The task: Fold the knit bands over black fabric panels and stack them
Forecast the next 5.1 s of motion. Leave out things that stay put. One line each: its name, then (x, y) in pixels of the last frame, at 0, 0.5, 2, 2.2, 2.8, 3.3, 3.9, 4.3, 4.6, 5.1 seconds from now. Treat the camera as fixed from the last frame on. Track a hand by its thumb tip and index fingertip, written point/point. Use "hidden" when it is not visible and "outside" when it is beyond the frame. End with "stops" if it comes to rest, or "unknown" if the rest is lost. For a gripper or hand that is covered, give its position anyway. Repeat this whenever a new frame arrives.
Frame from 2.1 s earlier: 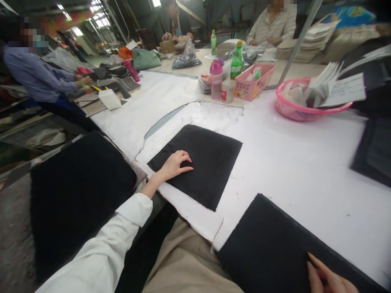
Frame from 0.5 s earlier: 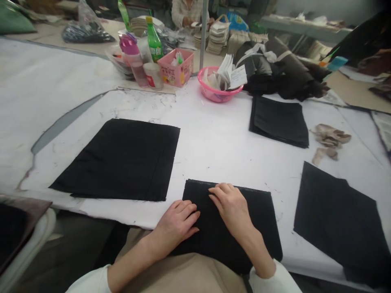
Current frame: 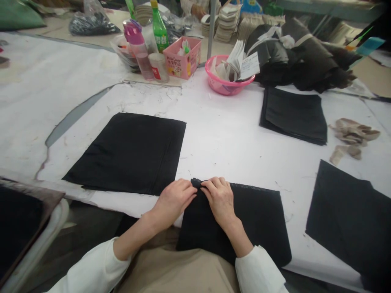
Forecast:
left hand: (195, 197)/(197, 195) (196, 177)/(194, 177) (197, 175)/(195, 176) (197, 175)/(195, 175) (197, 175)/(195, 176) (196, 175)/(194, 176) (196, 176)/(191, 180) stops

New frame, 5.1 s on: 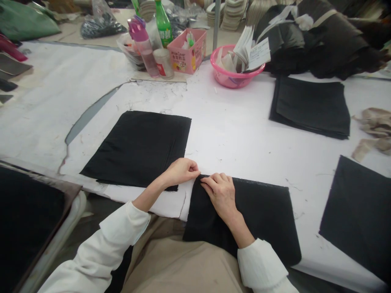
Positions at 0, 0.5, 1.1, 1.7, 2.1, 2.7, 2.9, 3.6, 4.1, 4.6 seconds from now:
black fabric panel: (241, 216) (242, 217) (243, 219) (244, 219) (244, 219) (236, 222) (240, 225) (241, 229) (237, 225) (236, 226)
left hand: (199, 172)/(195, 177) (208, 175)/(199, 179) (211, 174)/(199, 179) (198, 167)/(194, 170) (204, 190)/(209, 185) (205, 192)/(211, 185) (209, 196)/(214, 188) (208, 208)/(216, 204) (209, 200)/(208, 198) (208, 201)/(208, 199)
right hand: (203, 183)/(203, 181) (198, 189)/(205, 186) (208, 185)/(208, 187) (214, 189)/(215, 193) (213, 190)/(215, 195) (254, 211)/(252, 214) (243, 215)/(244, 220) (225, 199)/(226, 184) (253, 197)/(260, 194) (279, 201)/(289, 197)

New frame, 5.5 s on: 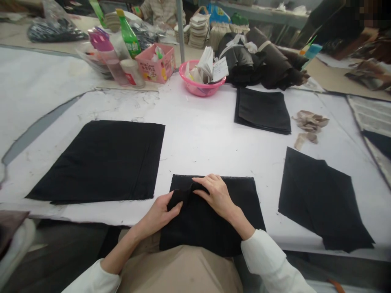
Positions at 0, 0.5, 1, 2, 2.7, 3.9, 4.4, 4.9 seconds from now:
black fabric panel: (211, 218) (212, 211) (211, 208) (213, 208) (214, 205) (215, 207) stops
left hand: (183, 202)/(186, 198) (178, 182)/(179, 178) (174, 180)/(178, 180) (172, 180)/(178, 179) (170, 181)/(175, 180) (172, 183)/(178, 179) (169, 185)/(175, 181) (177, 184)/(184, 178)
right hand: (196, 192)/(193, 180) (195, 186)/(192, 180) (198, 181)/(191, 177) (193, 180)/(186, 178) stops

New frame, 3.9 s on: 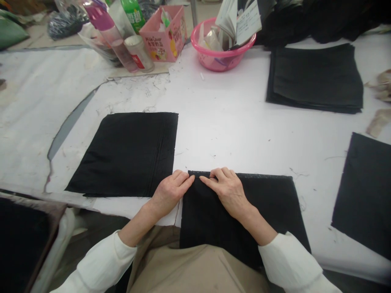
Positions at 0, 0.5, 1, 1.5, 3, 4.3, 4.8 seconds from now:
left hand: (188, 183)/(194, 178) (185, 185)/(191, 180) (194, 185)/(201, 178) (194, 186)/(201, 178) (200, 188)/(215, 179) (219, 186)/(237, 180) (232, 187)/(248, 182)
right hand: (212, 181)/(202, 177) (211, 182)/(199, 177) (210, 182)/(200, 177) (219, 183)/(210, 179) (234, 182)/(224, 179) (264, 185)/(253, 181) (267, 186)/(257, 182)

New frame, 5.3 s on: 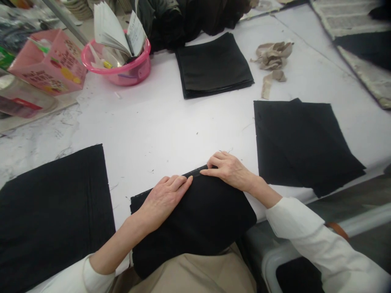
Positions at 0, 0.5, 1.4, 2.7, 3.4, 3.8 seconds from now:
left hand: (177, 191)/(193, 179) (185, 187)/(201, 175) (196, 181)/(210, 170) (204, 177)/(215, 168) (204, 177)/(218, 164) (204, 177)/(219, 164)
right hand: (210, 172)/(202, 172) (215, 169)/(207, 169) (225, 165)/(217, 164) (230, 164)/(223, 157) (229, 164)/(222, 163) (231, 166)/(222, 162)

